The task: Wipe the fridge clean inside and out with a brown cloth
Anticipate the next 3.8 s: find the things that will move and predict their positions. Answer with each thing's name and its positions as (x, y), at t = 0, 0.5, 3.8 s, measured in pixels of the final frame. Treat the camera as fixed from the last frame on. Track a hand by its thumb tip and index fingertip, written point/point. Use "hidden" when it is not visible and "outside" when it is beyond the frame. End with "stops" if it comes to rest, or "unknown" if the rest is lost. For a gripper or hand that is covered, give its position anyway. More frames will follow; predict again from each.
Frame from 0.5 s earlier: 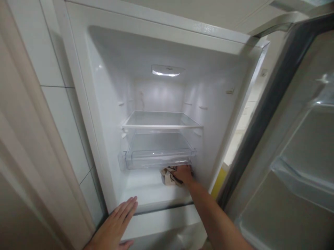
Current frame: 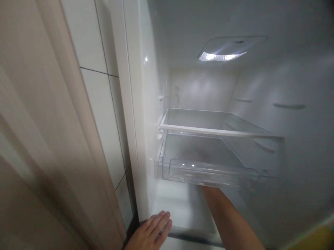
brown patterned cloth: (190, 192) (169, 190) (173, 195)
left hand: (157, 233)/(170, 222) outside/(168, 220) outside/(168, 223)

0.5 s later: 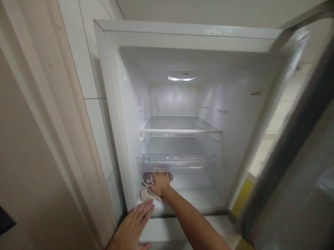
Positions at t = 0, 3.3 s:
left hand: (147, 247)/(153, 208) (148, 240)/(153, 209)
right hand: (147, 186)/(150, 174) (151, 193)/(153, 179)

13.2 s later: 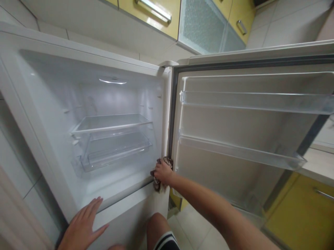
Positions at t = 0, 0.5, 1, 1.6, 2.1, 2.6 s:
brown patterned cloth: (162, 174) (159, 208) (161, 215) (130, 237) (135, 233) (129, 219)
left hand: (106, 220)/(102, 199) (153, 197)/(152, 189) (139, 196)/(145, 196) (115, 232)/(109, 215) (96, 243)/(111, 234) (99, 228)/(82, 212)

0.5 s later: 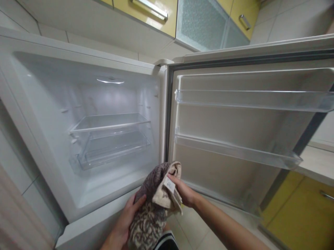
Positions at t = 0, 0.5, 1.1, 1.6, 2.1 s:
brown patterned cloth: (154, 206) (155, 214) (124, 234) (129, 231) (123, 217)
left hand: (148, 195)/(148, 188) (134, 194)/(141, 194) (108, 229)/(105, 212) (90, 239)/(107, 230) (93, 224)/(79, 208)

